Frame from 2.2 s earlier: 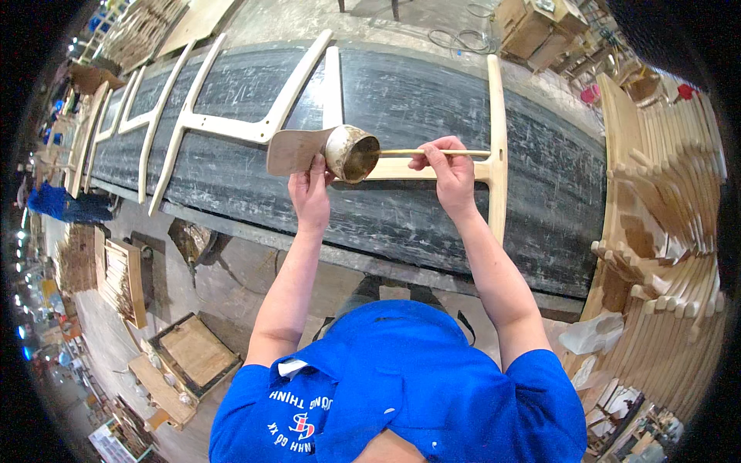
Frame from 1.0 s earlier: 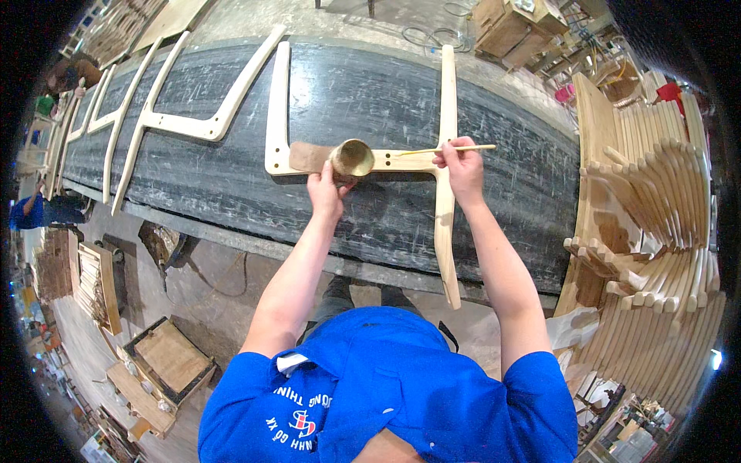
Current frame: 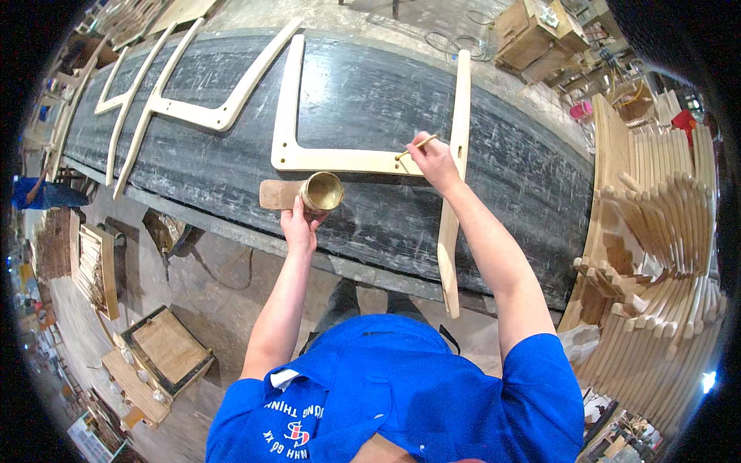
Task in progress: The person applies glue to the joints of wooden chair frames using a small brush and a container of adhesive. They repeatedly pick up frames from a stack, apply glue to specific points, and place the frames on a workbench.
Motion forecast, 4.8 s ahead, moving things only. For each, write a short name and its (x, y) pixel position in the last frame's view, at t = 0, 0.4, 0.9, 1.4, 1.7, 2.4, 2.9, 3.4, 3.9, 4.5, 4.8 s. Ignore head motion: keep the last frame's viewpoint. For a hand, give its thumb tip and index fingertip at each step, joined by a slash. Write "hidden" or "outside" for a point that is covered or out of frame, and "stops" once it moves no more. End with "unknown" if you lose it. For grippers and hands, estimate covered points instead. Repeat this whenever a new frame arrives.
glue cup with flat paddle handle: (310, 192) (325, 177) (424, 137) (436, 144) (443, 148) (355, 193) (343, 207) (337, 218) (348, 215) (472, 215) (459, 239)
thin wooden glue brush: (417, 146) (435, 153) (524, 172) (514, 176) (496, 172) (479, 144) (476, 136) (479, 130) (659, 160) hidden hidden
left hand: (295, 196)/(299, 193) (310, 178)/(313, 172) (405, 139)/(407, 126) (423, 144)/(424, 136) (430, 147)/(433, 146) (340, 197)/(343, 193) (323, 219)/(326, 217) (323, 228)/(327, 220) (339, 219)/(340, 215) (466, 225)/(461, 206) (459, 256)/(449, 233)
right hand: (409, 145)/(416, 146) (432, 156)/(431, 156) (521, 168)/(514, 170) (523, 177)/(521, 173) (509, 170)/(503, 176) (472, 142)/(478, 143) (458, 138)/(458, 135) (470, 126)/(476, 130) (650, 169)/(652, 158) unknown

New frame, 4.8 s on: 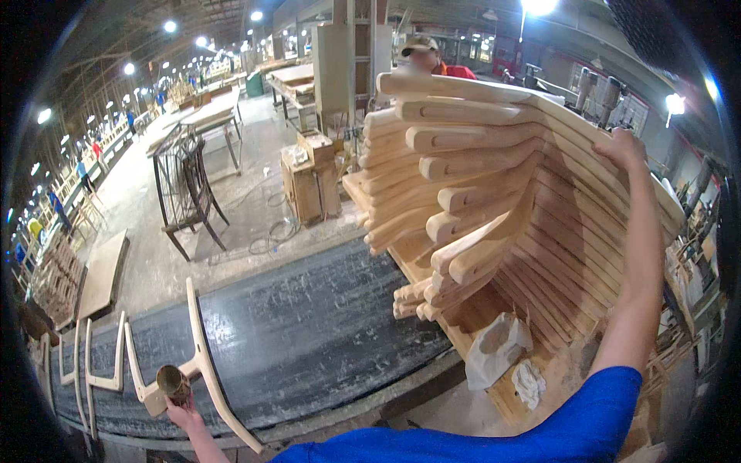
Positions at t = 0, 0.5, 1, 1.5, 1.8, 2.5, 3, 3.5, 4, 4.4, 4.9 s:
glue cup with flat paddle handle: (169, 385) (167, 394) (170, 443) (190, 396) (184, 375) (170, 354) (200, 353) (217, 350) (224, 386) (222, 394) (220, 382)
thin wooden glue brush: hidden hidden hidden (241, 346) (226, 353) (226, 333) (236, 331) (249, 330) (239, 328) stops
h-shaped wooden chair side frame: (585, 130) (443, 85) (292, 298) (299, 335) stops
left hand: (164, 391)/(169, 386) (160, 405)/(162, 395) (168, 450)/(171, 447) (181, 405)/(181, 399) (173, 382)/(172, 375) (164, 367)/(165, 362) (192, 359)/(194, 354) (211, 355)/(215, 352) (217, 390)/(220, 388) (215, 399)/(220, 397) (213, 388)/(216, 385)
right hand: (597, 148)/(617, 140) (439, 112)/(453, 77) (285, 317)/(274, 298) (233, 343)/(239, 344) (228, 355)/(227, 357) (231, 328)/(228, 330) (245, 326)/(243, 325) (255, 320)/(257, 324) (237, 328)/(240, 327) (229, 336)/(234, 334) (232, 331)/(235, 327)

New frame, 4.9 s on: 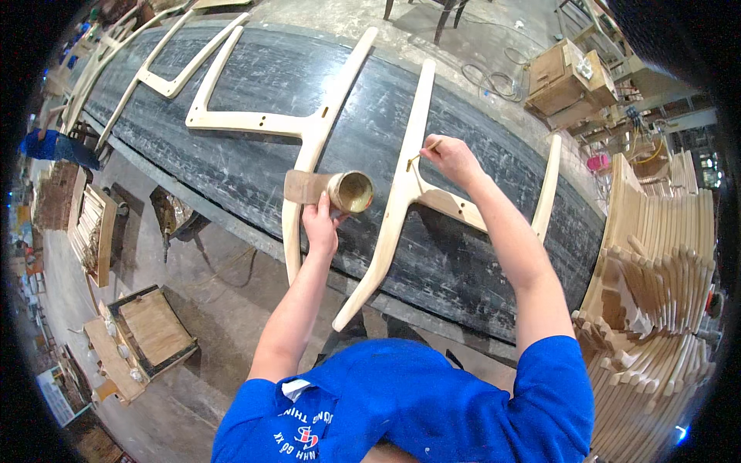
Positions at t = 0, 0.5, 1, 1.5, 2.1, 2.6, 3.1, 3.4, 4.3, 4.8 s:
glue cup with flat paddle handle: (338, 191) (399, 175) (473, 188) (446, 173) (422, 198) (397, 213) (393, 220) (393, 222) (576, 249) (649, 291)
thin wooden glue brush: (425, 150) (506, 218) (575, 253) (518, 211) (513, 211) (491, 209) (490, 200) (473, 200) (606, 289) (637, 328)
left hand: (322, 193)/(328, 188) (379, 179)/(380, 165) (448, 201)/(446, 187) (429, 175)/(431, 165) (413, 197)/(414, 194) (383, 215)/(385, 210) (380, 221)/(385, 218) (380, 224)/(384, 220) (566, 259)/(575, 240) (652, 305)/(658, 285)
right hand: (421, 152)/(429, 150) (509, 214)/(504, 212) (577, 253)/(575, 253) (535, 215)/(532, 216) (524, 209)/(522, 214) (489, 204)/(492, 208) (485, 198)/(489, 201) (472, 200)/(478, 200) (607, 291)/(609, 290) (636, 327)/(639, 329)

